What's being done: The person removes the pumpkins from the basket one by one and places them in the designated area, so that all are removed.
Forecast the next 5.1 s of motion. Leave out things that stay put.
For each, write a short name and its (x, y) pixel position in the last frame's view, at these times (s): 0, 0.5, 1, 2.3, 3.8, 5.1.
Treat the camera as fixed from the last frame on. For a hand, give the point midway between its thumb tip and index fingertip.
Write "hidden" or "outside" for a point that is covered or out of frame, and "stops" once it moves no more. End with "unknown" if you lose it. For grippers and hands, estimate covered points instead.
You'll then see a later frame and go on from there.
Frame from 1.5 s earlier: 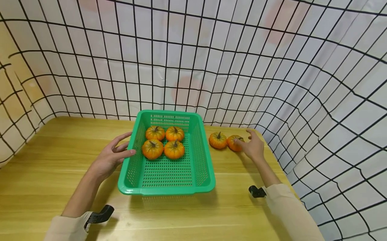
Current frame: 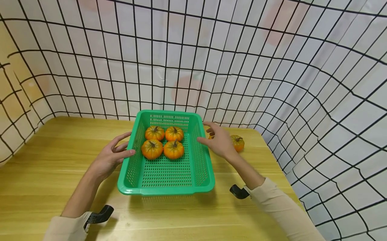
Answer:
right hand: (203, 130) (189, 136) (181, 142) (176, 145) (177, 148) (175, 143)

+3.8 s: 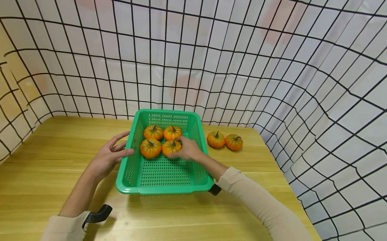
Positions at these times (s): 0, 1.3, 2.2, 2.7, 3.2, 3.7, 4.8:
small orange pumpkin: (172, 149) (172, 144) (178, 136) (185, 133) (196, 130) (209, 132) (220, 151)
right hand: (175, 147) (173, 143) (180, 134) (188, 132) (199, 128) (212, 130) (223, 148)

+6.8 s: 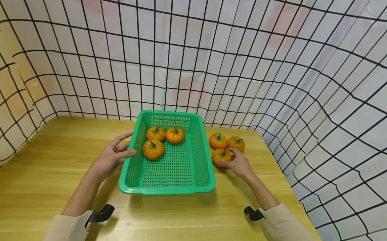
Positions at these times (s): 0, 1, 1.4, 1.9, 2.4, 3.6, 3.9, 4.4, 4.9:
right hand: (226, 153) (222, 130) (207, 126) (186, 123) (169, 123) (157, 128) (156, 132) (154, 138) (154, 143)

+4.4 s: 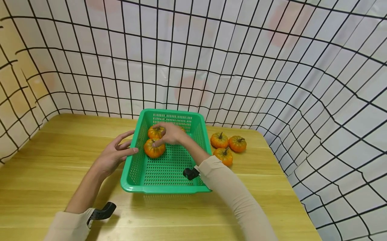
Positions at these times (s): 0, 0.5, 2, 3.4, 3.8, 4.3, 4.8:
small orange pumpkin: (154, 148) (154, 148) (155, 148) (154, 145) (154, 140) (161, 135) (174, 131)
right hand: (156, 136) (156, 141) (156, 145) (155, 142) (156, 138) (162, 133) (174, 128)

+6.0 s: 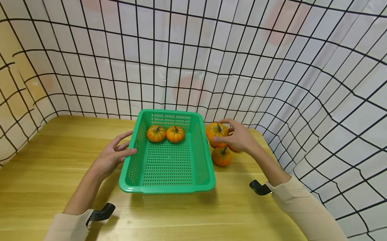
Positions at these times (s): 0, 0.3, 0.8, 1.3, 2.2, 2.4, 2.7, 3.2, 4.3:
small orange pumpkin: (217, 133) (227, 137) (239, 143) (242, 152) (242, 159) stops
right hand: (218, 130) (228, 134) (241, 140) (245, 147) (244, 155) stops

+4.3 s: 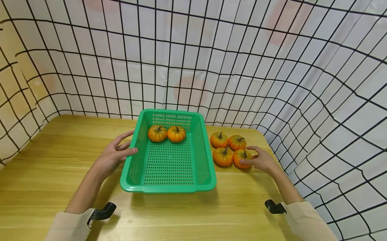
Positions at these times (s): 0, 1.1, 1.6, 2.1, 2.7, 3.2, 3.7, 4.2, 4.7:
right hand: (245, 154) (236, 133) (222, 128) (208, 126) (191, 119) (181, 113) (177, 114) (178, 119) (178, 124)

